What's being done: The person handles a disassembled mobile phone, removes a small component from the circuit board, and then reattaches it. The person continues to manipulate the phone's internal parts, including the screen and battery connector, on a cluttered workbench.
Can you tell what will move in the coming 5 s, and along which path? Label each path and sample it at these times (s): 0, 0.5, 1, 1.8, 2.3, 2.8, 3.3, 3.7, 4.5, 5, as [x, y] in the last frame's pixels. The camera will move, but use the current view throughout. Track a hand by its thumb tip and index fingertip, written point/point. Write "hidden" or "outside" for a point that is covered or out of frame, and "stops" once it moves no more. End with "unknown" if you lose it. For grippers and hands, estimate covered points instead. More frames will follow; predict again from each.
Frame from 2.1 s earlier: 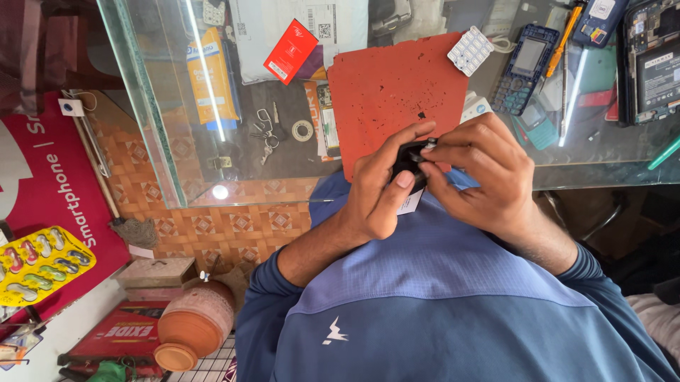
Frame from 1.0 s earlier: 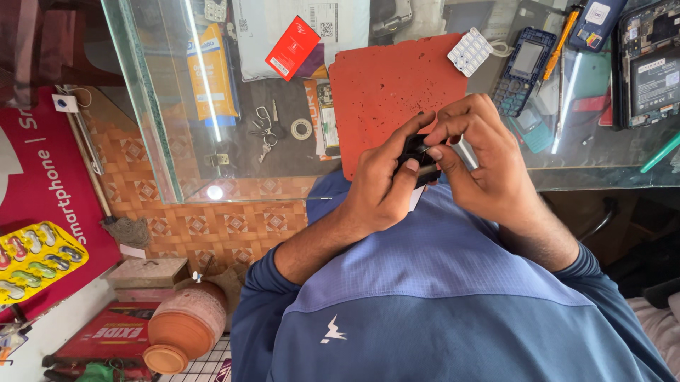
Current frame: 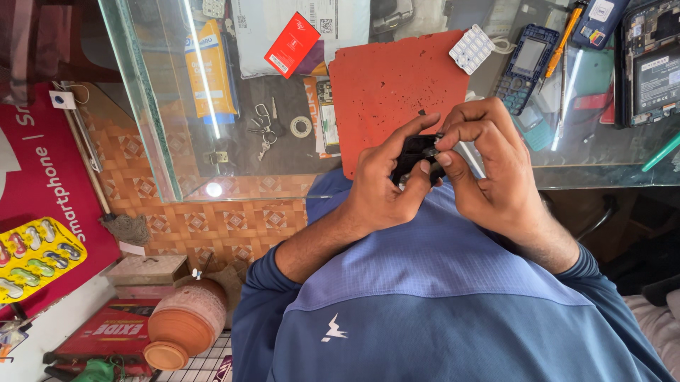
black disassembled keypad phone: [418, 161] [416, 160] [415, 162] [424, 163] [423, 173] [417, 168] [421, 162] [424, 167] [419, 182] [421, 181]
left hand: [423, 166]/[434, 115] [426, 163]/[435, 124] [428, 166]/[434, 128] [430, 167]/[432, 145] [421, 149]/[438, 139] [433, 153]/[435, 142] [427, 158]/[435, 137] [439, 164]/[441, 144] [423, 170]/[428, 162] [435, 174]/[432, 167]
right hand: [440, 151]/[447, 141] [435, 153]/[440, 143] [431, 148]/[431, 141] [431, 151]/[442, 139] [452, 156]/[450, 129] [441, 144]/[458, 142] [439, 146]/[459, 135] [446, 150]/[459, 142] [441, 179]/[454, 151] [444, 172]/[448, 152]

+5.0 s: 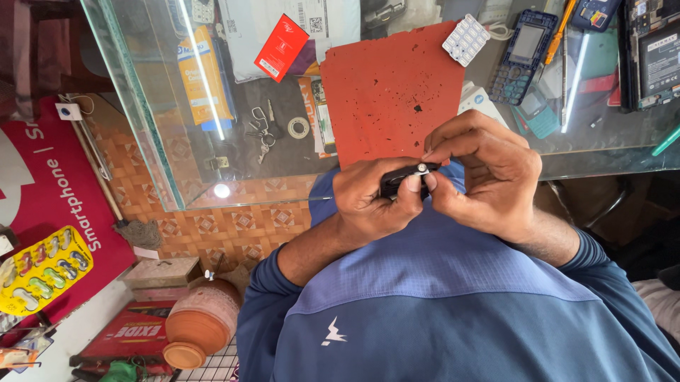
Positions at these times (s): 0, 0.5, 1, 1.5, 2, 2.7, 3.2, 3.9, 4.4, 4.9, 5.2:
black disassembled keypad phone: [406, 183] [403, 186] [405, 178] [408, 176] [402, 180] [423, 179] [426, 181] [421, 176] [421, 182] [420, 176] [420, 172]
left hand: [419, 175]/[417, 168] [401, 153]/[412, 151] [415, 163]/[418, 155] [421, 165]/[422, 155] [399, 156]/[411, 129] [420, 168]/[434, 121] [419, 171]/[434, 149] [418, 166]/[433, 139] [408, 162]/[431, 129] [409, 157]/[430, 132] [406, 163]/[418, 103]
right hand: [430, 172]/[431, 151] [447, 159]/[430, 141] [430, 173]/[430, 144] [434, 171]/[437, 150] [416, 193]/[427, 167] [431, 162]/[462, 138] [440, 173]/[451, 164] [431, 172]/[440, 156] [432, 167]/[438, 154] [432, 158]/[441, 152] [427, 154]/[428, 141]

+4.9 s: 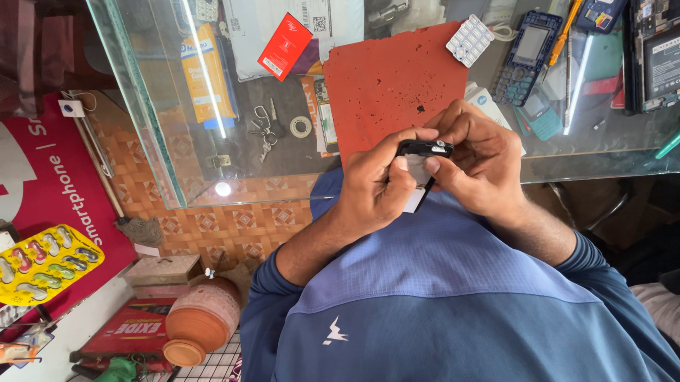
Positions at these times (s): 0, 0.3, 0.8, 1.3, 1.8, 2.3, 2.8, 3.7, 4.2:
black disassembled keypad phone: [419, 174] [418, 170] [416, 167] [395, 154] [397, 157] [413, 135] [418, 131] [375, 105] [378, 107]
blue phone front housing: [526, 58] [526, 58] [526, 58] [526, 58] [526, 58] [526, 58] [526, 58] [526, 58] [552, 49]
left hand: [407, 156]/[429, 130] [405, 161]/[417, 101] [411, 155]/[424, 107] [366, 119]/[389, 85] [377, 116]/[409, 92] [395, 148]/[408, 112] [374, 133]/[378, 113] [348, 99]/[380, 86] [346, 100]/[383, 88]
right hand: [430, 157]/[440, 151] [426, 153]/[427, 140] [428, 146]/[428, 137] [401, 211]/[410, 141] [410, 172]/[414, 150] [440, 133]/[441, 118] [438, 136]/[447, 116] [476, 52]/[505, 7] [536, 56]/[552, 44]

